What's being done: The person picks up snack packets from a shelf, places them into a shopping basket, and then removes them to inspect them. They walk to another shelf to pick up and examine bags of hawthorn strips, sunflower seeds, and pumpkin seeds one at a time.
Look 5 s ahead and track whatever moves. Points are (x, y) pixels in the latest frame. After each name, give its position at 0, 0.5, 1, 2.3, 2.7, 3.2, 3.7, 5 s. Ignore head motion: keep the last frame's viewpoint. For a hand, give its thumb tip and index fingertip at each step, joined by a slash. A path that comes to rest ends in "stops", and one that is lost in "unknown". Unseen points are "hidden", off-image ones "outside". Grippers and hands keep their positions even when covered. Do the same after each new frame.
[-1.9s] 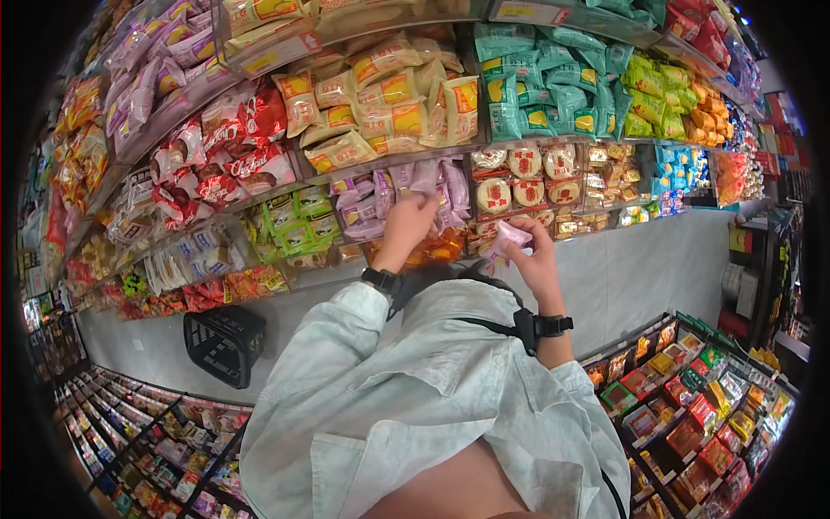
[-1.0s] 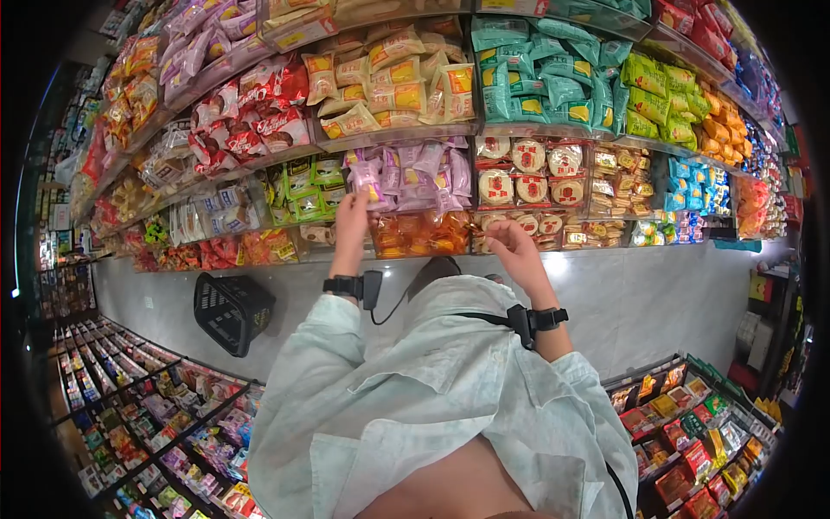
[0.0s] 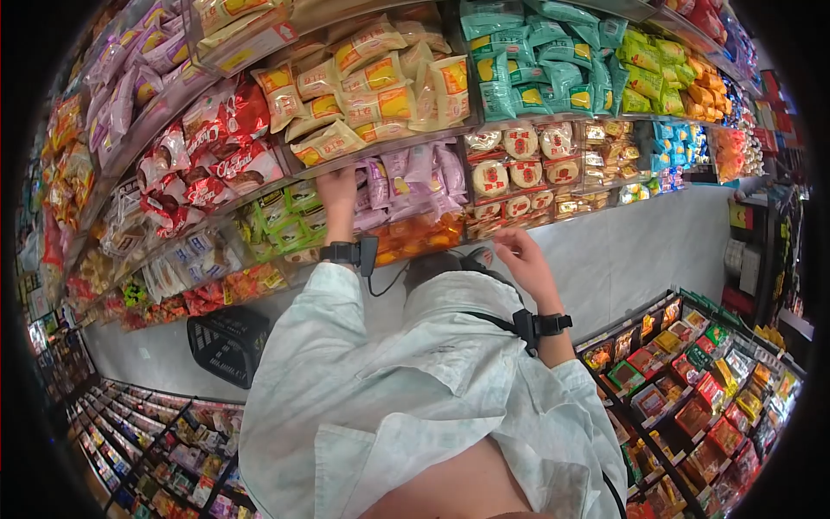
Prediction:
left hand: (349, 157)/(333, 150) (327, 251)/(322, 246) (443, 391)/(436, 391) (368, 430)/(370, 426) (369, 445)/(370, 441) (319, 421)/(323, 416) (257, 396)/(259, 398) (246, 387)/(249, 389)
right hand: (497, 248)/(498, 237) (435, 223)/(435, 202) (449, 265)/(445, 256) (352, 319)/(354, 318) (262, 322)/(266, 319) (220, 357)/(221, 355) (222, 354)/(224, 351) (238, 345)/(237, 343)

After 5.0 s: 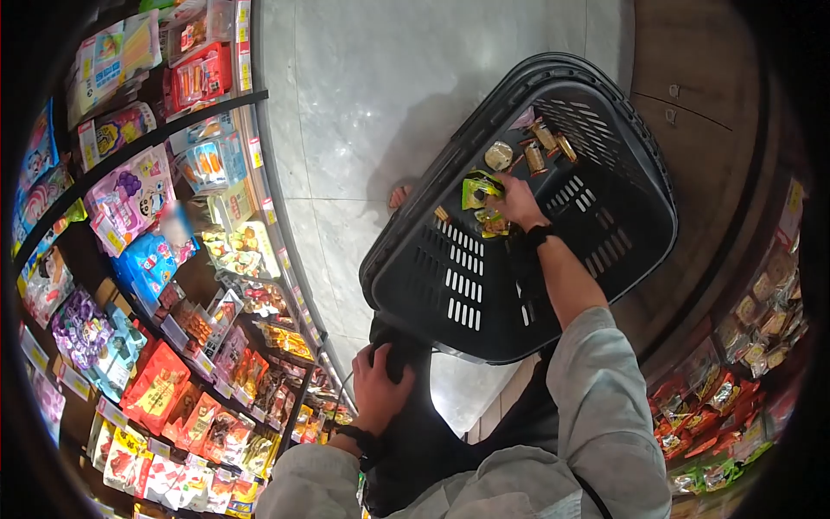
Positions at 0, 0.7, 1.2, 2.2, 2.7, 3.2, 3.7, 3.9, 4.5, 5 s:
green and brown snack packet: (482, 192) hidden hidden hidden hidden outside outside outside outside outside
right hand: (491, 199)/(492, 176) (492, 149)/(492, 142) (504, 169)/(503, 148) unknown

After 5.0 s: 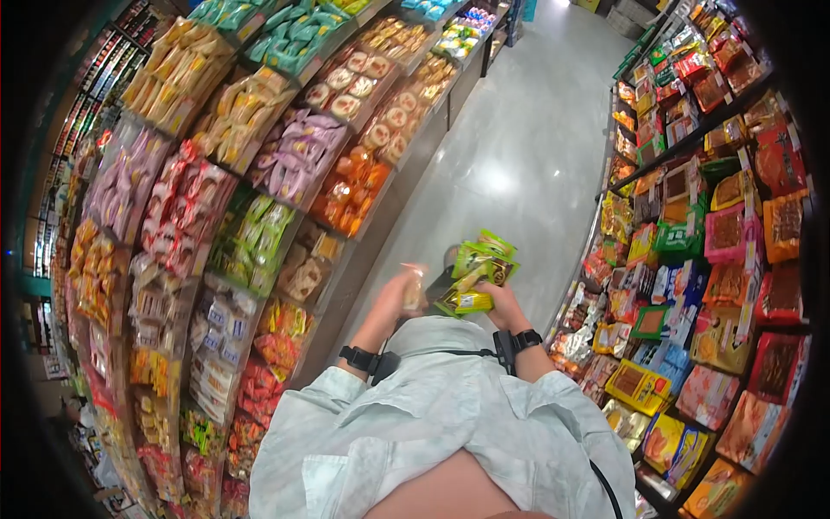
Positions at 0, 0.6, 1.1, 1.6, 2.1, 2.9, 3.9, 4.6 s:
small clear-wrapped golden pastry: (414, 287) (522, 180) (533, 82) (440, 34) (428, 36) (427, 27) (416, 25) (416, 25)
green and brown snack packet: (494, 247) (520, 129) (533, 68) (521, 48) (507, 15) outside (479, 2) outside
green and brown snack packet: (485, 266) (513, 140) (528, 75) (517, 54) (504, 21) outside (482, 8) outside
green packet with yellow back: (466, 297) (504, 163) (518, 91) (511, 68) (497, 34) (478, 3) (484, 18) (481, 2)
left hand: (412, 274)/(427, 280) (540, 165)/(536, 186) (540, 67)/(542, 80) (437, 27)/(431, 30) (425, 30)/(416, 39) (427, 24)/(420, 26) (431, 21)/(423, 32) (439, 15)/(428, 21)
right hand: (477, 285)/(473, 274) (510, 153)/(506, 152) (524, 81)/(519, 84) (515, 60)/(512, 62) (501, 27)/(498, 30) outside/(474, 1) (484, 12)/(482, 14) outside

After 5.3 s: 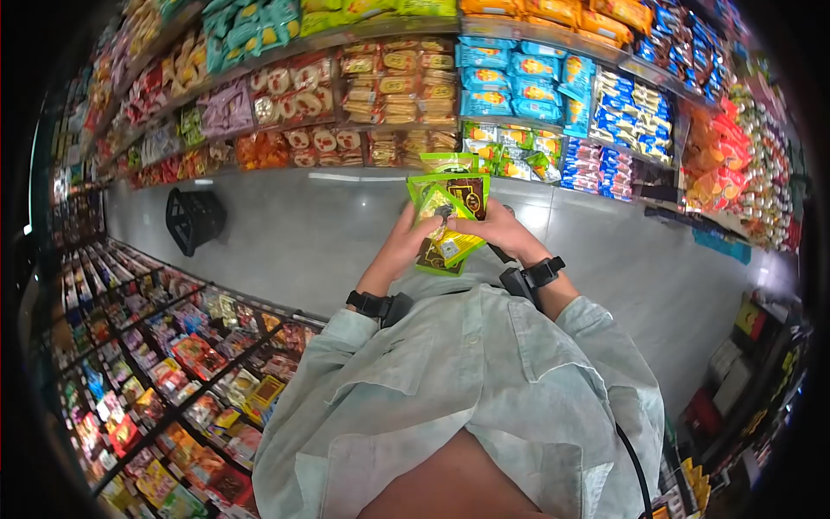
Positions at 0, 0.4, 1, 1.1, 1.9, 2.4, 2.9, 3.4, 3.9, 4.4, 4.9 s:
green and brown snack packet: (449, 165) (340, 198) (244, 246) (238, 235) (211, 187) (192, 178) (173, 166) (180, 125) (177, 123) (166, 132) (166, 132)
green and brown snack packet: (460, 195) (354, 223) (258, 261) (253, 255) (214, 226) (195, 232) (185, 242) (165, 224) (156, 197) (144, 193) (145, 177)
green packet with yellow back: (447, 231) (352, 261) (272, 287) (264, 283) (218, 245) (199, 250) (190, 256) (166, 237) (156, 211) (145, 209) (143, 206)
left hand: (437, 217)/(434, 196) (339, 246)/(348, 227) (257, 281)/(264, 266) (250, 277)/(257, 264) (208, 243)/(216, 237) (191, 249)/(199, 242) (183, 257)/(190, 251) (159, 236)/(167, 232) (150, 208)/(158, 204) (141, 203)/(147, 197) (140, 198)/(146, 194)
right hand: (452, 224)/(446, 206) (355, 263)/(353, 240) (250, 245)/(262, 252) (241, 234)/(254, 238) (211, 187)/(212, 175) (187, 175)/(190, 173) (166, 167)/(169, 160) (173, 129)/(180, 114) (177, 140)/(179, 128) (159, 156)/(160, 148) (145, 175)/(148, 169)

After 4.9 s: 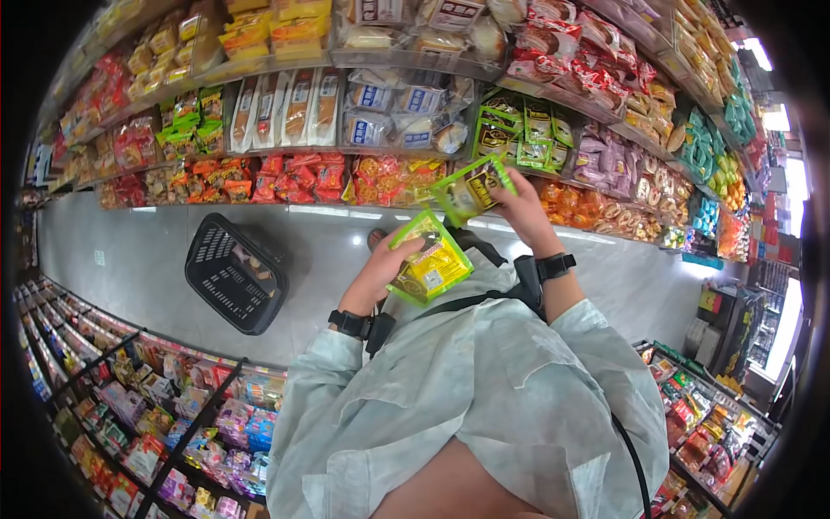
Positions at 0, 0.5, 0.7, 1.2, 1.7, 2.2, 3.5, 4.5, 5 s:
green and brown snack packet: (472, 189) (525, 125) (505, 110) (504, 110) (504, 110) (504, 110) (504, 110) (504, 110) hidden
green packet with yellow back: (427, 261) (470, 243) (481, 246) (467, 230) (435, 218) (478, 214) (520, 198) (533, 171) (552, 135)
left hand: (422, 239)/(428, 229) (461, 227)/(458, 221) (470, 233)/(464, 227) (454, 217)/(454, 213) (425, 208)/(422, 193) (467, 203)/(468, 197) (514, 188)/(510, 176) (537, 185)/(530, 171) (567, 150)/(540, 141)
right hand: (492, 188)/(488, 174) (539, 113)/(537, 114) (524, 103)/(523, 96) (514, 133)/(518, 119) (470, 218)/(464, 205) (501, 217)/(499, 201) (542, 200)/(530, 188) (553, 184)/(546, 179) (577, 149)/(568, 138)

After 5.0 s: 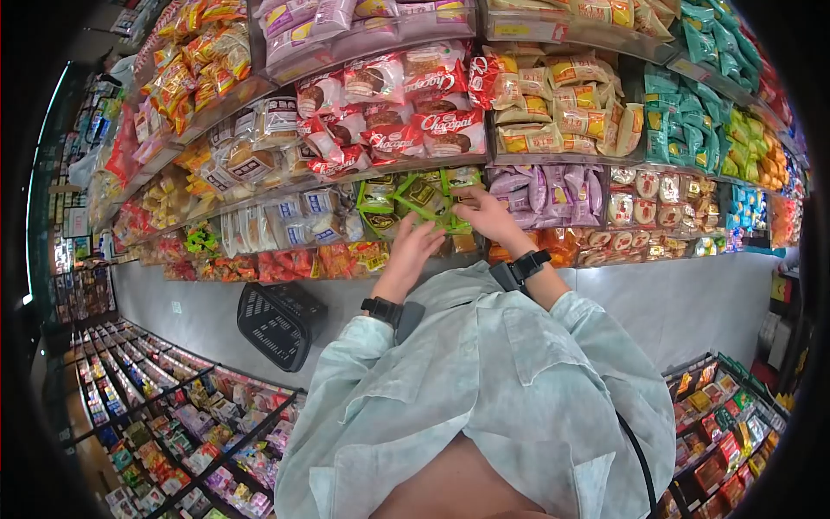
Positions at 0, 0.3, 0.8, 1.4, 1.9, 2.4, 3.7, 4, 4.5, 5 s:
green packet with yellow back: (425, 202) (420, 193) (420, 185) (420, 185) (420, 185) hidden hidden hidden hidden hidden
left hand: (430, 221)/(419, 211) (423, 207)/(407, 193) (382, 232)/(388, 220) (346, 347)/(351, 350) (347, 367)/(353, 366) (377, 437)/(379, 437) (306, 435)/(309, 435) (290, 416)/(294, 413) (276, 381)/(276, 378) (279, 374)/(279, 373)
right hand: (455, 209)/(455, 195) (445, 237)/(441, 225) (481, 222)/(477, 219) (495, 327)/(497, 325) (483, 327)/(483, 324) (481, 363)/(483, 363) (290, 328)/(293, 328) (229, 341)/(230, 340) (261, 335)/(264, 333) (297, 326)/(287, 316)

